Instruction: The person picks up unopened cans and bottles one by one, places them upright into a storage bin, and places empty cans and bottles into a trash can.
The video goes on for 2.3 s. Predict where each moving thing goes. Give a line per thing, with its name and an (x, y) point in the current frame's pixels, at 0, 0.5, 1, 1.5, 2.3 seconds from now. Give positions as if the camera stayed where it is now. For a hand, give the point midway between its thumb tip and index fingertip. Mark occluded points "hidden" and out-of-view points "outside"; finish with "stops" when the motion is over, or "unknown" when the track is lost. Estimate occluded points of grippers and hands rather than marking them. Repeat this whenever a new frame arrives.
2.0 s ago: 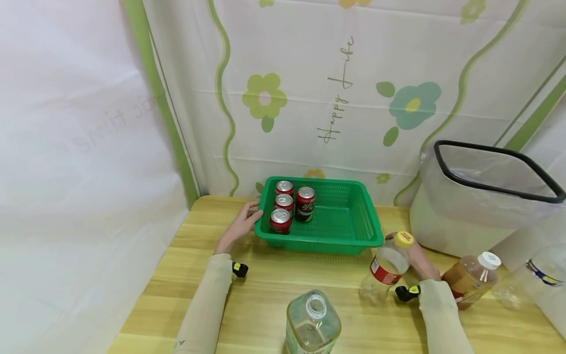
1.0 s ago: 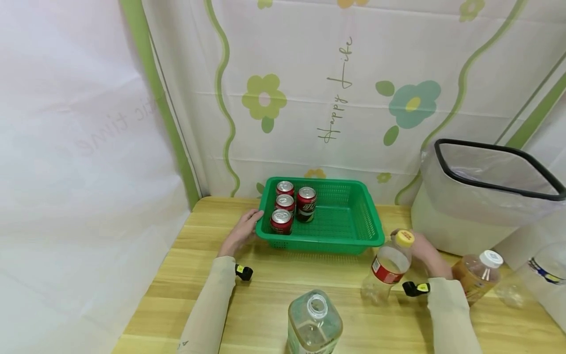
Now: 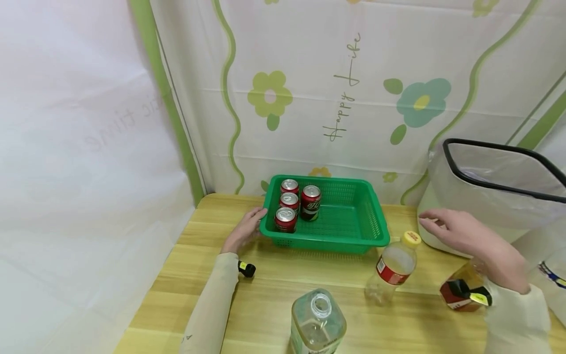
clear bottle with red label and yellow cap: (393, 268) (393, 268) (393, 268) (393, 268) (379, 262)
right hand: (422, 222) (425, 230) (415, 245) (405, 251) (374, 245)

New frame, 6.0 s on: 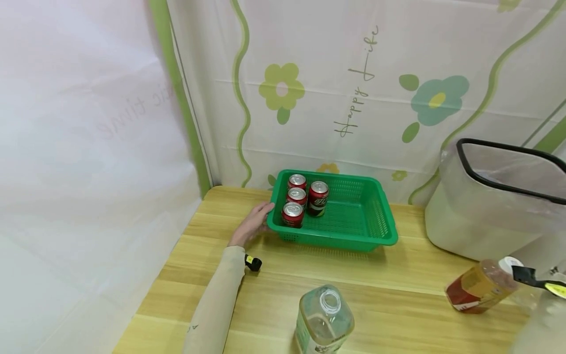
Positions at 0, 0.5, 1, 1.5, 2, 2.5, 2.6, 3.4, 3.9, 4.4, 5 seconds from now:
large clear bottle with mint-green label: (325, 321) (325, 321) (325, 321) (325, 321) (325, 321) (325, 321) (325, 321) (325, 321) (322, 324) (324, 323) (338, 275)

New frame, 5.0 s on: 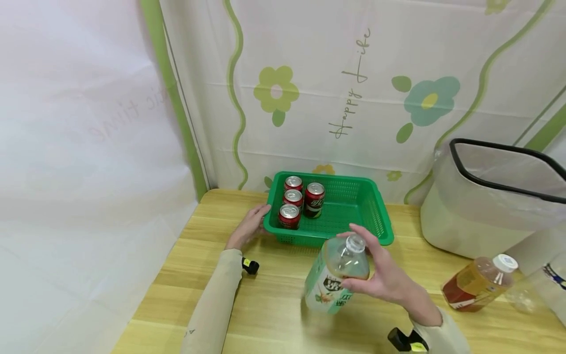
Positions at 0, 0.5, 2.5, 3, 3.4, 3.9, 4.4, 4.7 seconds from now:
large clear bottle with mint-green label: (334, 275) (370, 248) hidden hidden hidden (474, 162) stops
right hand: (348, 257) (398, 225) unknown

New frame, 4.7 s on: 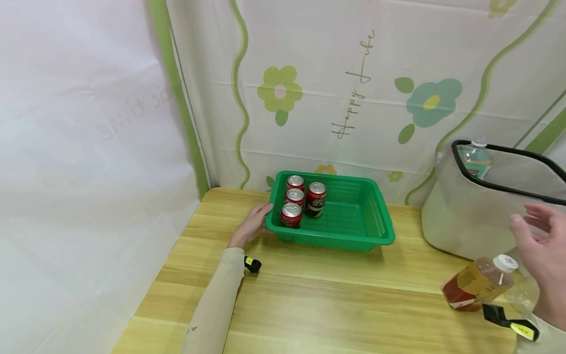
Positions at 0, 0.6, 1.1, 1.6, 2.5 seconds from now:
right hand: (529, 212) (485, 229) (482, 241) (493, 257) (487, 259)

